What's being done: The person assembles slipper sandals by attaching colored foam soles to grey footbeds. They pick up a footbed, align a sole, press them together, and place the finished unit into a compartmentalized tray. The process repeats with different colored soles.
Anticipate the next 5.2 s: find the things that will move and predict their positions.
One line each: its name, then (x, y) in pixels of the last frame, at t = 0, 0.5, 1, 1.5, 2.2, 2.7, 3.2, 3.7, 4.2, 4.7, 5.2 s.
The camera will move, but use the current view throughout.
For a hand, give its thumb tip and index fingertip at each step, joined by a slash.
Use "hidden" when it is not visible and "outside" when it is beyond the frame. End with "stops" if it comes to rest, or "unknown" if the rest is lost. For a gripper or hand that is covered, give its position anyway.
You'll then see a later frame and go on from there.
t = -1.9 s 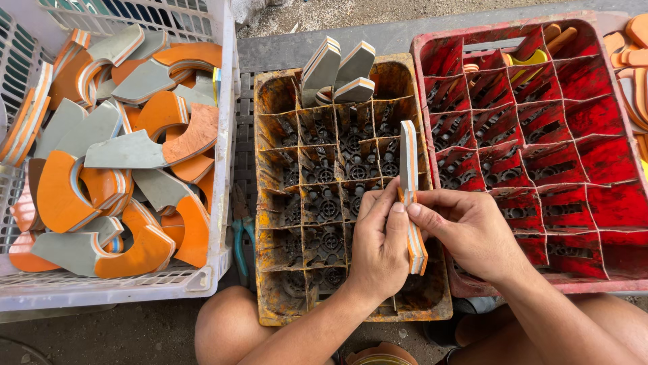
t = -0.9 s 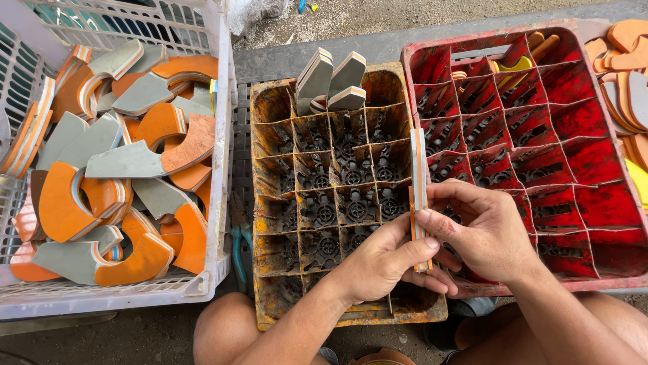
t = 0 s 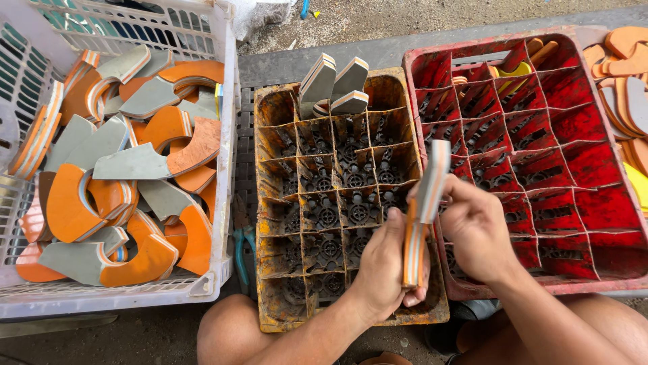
grey layered foam piece with orange end: (423, 213) (435, 237) (436, 241) (467, 210) (168, 82) (142, 72) stops
grey layered foam footbed: (346, 102) (346, 102) (346, 102) (346, 102) (346, 102) (346, 102) (357, 100) (427, 146) (418, 155) (422, 149) (415, 147)
curved orange foam sole: (459, 82) (459, 82) (459, 82) (459, 82) (459, 82) (459, 82) (459, 82) (459, 82) (459, 82) (461, 79) (507, 26)
left hand: (389, 212)/(425, 239) (405, 237)/(434, 265) (405, 236)/(437, 279) (397, 213)/(442, 250) (453, 277)/(441, 280) (422, 243)/(414, 244) (377, 103)/(336, 101) (446, 165)/(414, 132) (426, 174)/(427, 148) (420, 169)/(422, 148) (415, 160)/(421, 152)
right hand: (447, 186)/(416, 192) (491, 198)/(414, 214) (492, 204)/(415, 212) (517, 174)/(463, 189) (234, 201)/(254, 191) (458, 168)/(469, 162) (471, 165)/(481, 164) (449, 200)/(438, 144) (461, 140)/(456, 130) (469, 76)/(461, 69) outside

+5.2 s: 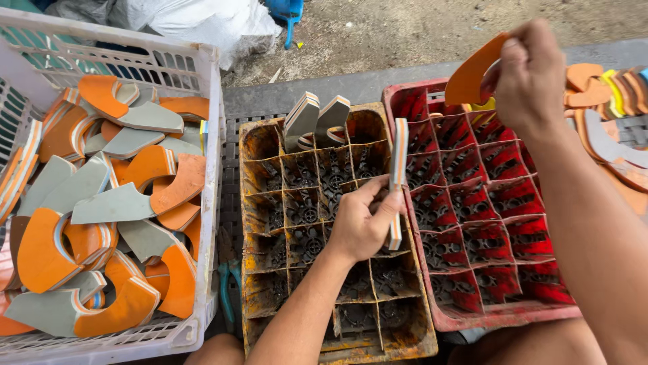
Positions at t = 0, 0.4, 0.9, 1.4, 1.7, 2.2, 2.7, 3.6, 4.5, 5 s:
grey layered foam footbed: (398, 182) (415, 204) (452, 205) (484, 183) (474, 191) (468, 181) (464, 176) (462, 176) (485, 187) (470, 192)
curved orange foam sole: (476, 73) (440, 200) (418, 179) (440, 205) (427, 205) (437, 204) (438, 203) (439, 203) (447, 201) (449, 210)
left hand: (398, 196)/(403, 186) (413, 210)/(431, 203) (413, 203)/(420, 183) (444, 229)/(441, 212) (442, 224)/(424, 201) (447, 226)/(437, 197) (444, 222)/(438, 197) (447, 228)/(442, 200) (450, 227)/(447, 194) (446, 227)/(452, 201)
right hand: (510, 42)/(503, 49) (444, 183)/(445, 181) (429, 209)/(425, 183) (469, 189)/(454, 166) (448, 209)/(440, 173) (448, 201)/(441, 184) (447, 200)/(441, 179) (447, 198)/(441, 183) (450, 201)/(453, 177) (466, 200)/(457, 178)

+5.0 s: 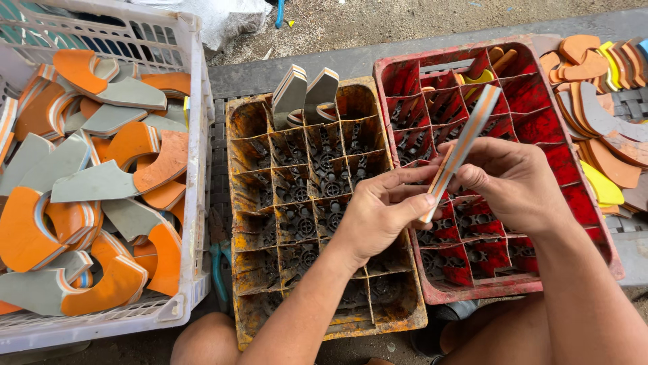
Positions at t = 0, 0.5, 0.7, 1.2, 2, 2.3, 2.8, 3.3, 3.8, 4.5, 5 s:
grey layered foam footbed: (456, 157) (437, 142) (437, 139) (491, 144) (497, 158) (497, 150) (488, 140) (475, 146) (470, 145) (417, 181) (404, 192)
curved orange foam sole: (437, 180) (411, 177) (414, 175) (448, 177) (449, 186) (449, 183) (448, 175) (446, 185) (431, 188) (400, 200) (392, 222)
left hand: (434, 196)/(441, 171) (420, 191)/(414, 181) (422, 186)/(414, 174) (435, 193)/(439, 185) (434, 197)/(445, 188) (430, 193)/(440, 186) (436, 193)/(440, 188) (452, 214)/(445, 219) (409, 177)/(433, 221) (376, 166)/(426, 185) (412, 181)/(417, 226)
right hand: (455, 169)/(447, 149) (438, 160)/(441, 147) (426, 165)/(428, 139) (477, 171)/(441, 134) (480, 184)/(447, 148) (469, 174)/(446, 149) (466, 169)/(436, 143) (447, 169)/(426, 169) (453, 169)/(426, 169) (398, 200)/(397, 180) (413, 200)/(405, 185)

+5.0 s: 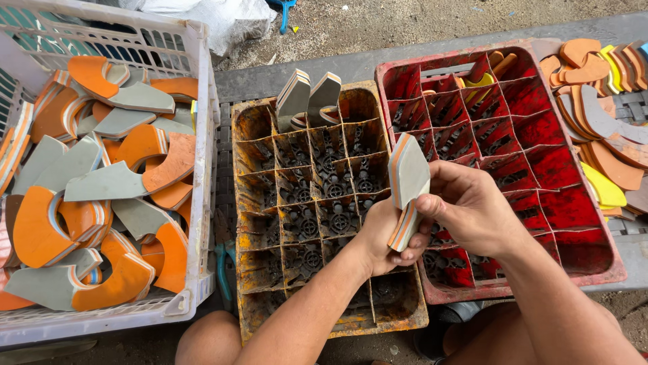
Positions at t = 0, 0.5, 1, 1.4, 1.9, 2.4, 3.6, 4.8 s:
grey layered foam footbed: (408, 193) (401, 187) (366, 166) (371, 159) (393, 165) (407, 172) (424, 170) (425, 168)
curved orange foam sole: (396, 223) (393, 222) (371, 193) (372, 187) (386, 209) (403, 212) (414, 212) (416, 209)
curved orange foam sole: (428, 93) (428, 93) (433, 80) (432, 76) (437, 157) (443, 199) (438, 202) (434, 202)
left hand: (416, 182)/(421, 227) (391, 169)/(424, 184) (361, 157)/(386, 165) (371, 161)/(388, 160) (398, 175)/(420, 164) (414, 186)/(422, 158) (423, 184)/(430, 159) (424, 184)/(429, 157)
right hand: (416, 201)/(408, 186) (409, 193)/(397, 183) (434, 82)/(432, 74) (450, 73)/(445, 69) (463, 145)/(460, 134) (449, 194)/(447, 160) (439, 192)/(440, 168) (434, 193)/(435, 168)

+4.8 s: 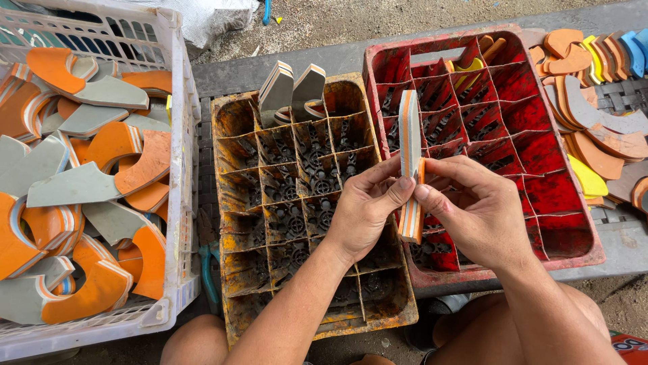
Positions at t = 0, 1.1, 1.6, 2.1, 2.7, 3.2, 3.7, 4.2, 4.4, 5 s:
grey layered foam footbed: (410, 165) (436, 166) (414, 156) (407, 160) (432, 181) (411, 169) (406, 168) (410, 179) (460, 202) (441, 206)
curved orange foam sole: (402, 208) (412, 185) (406, 193) (401, 195) (413, 214) (398, 204) (396, 203) (402, 214) (434, 236) (419, 240)
curved orange foam sole: (419, 201) hidden (419, 193) (414, 195) (424, 217) (417, 204) (414, 201) (417, 212) (447, 241) (431, 242)
left hand: (409, 182)/(414, 154) (423, 210)/(411, 146) (417, 199)/(416, 149) (413, 202)/(408, 146) (400, 177)/(430, 172) (378, 171)/(411, 175) (378, 173)/(413, 193) (388, 179)/(424, 206) (424, 197)/(448, 223) (411, 204)/(429, 216)
right hand: (419, 191)/(419, 166) (426, 189)/(426, 164) (411, 241)/(421, 143) (414, 238)/(412, 149) (437, 181)/(414, 171) (421, 258)/(391, 152) (404, 254)/(392, 158) (445, 226)/(406, 164) (541, 155)/(451, 196) (508, 184)/(436, 202)

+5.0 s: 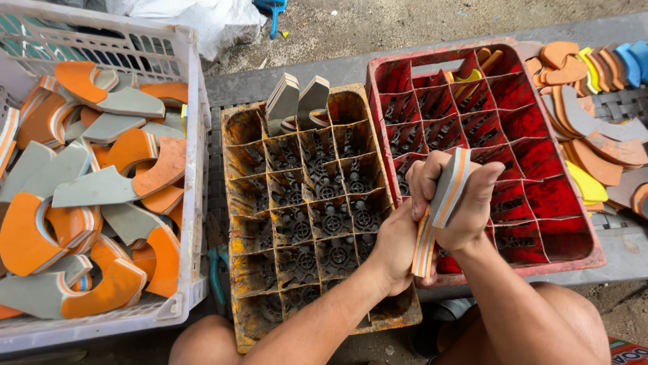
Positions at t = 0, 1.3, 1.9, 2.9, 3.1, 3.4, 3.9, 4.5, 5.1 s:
grey layered foam footbed: (441, 208) (77, 144) stops
curved orange foam sole: (432, 243) (108, 116) stops
grey layered foam footbed: (277, 101) (277, 101) (278, 95) (416, 190) (424, 175) (387, 174) (388, 172) (392, 167) (391, 173)
curved orange foam sole: (491, 62) (491, 62) (491, 62) (491, 62) (491, 62) (491, 62) (488, 62) (480, 160) (427, 166)
left hand: (412, 205)/(429, 216) (300, 140)/(289, 135) (298, 113)/(258, 104) (410, 193)/(400, 155) (424, 205)/(400, 134) (397, 174)/(398, 155) (391, 184)/(397, 148) (396, 179)/(404, 159) (393, 182)/(405, 162)
right hand: (505, 183)/(437, 203) (513, 126)/(508, 143) (489, 138)/(489, 153) (401, 197)/(393, 165) (411, 183)/(413, 164) (444, 148)/(444, 134) (493, 67)/(491, 52) (500, 114)/(510, 122) (434, 162)/(431, 136)

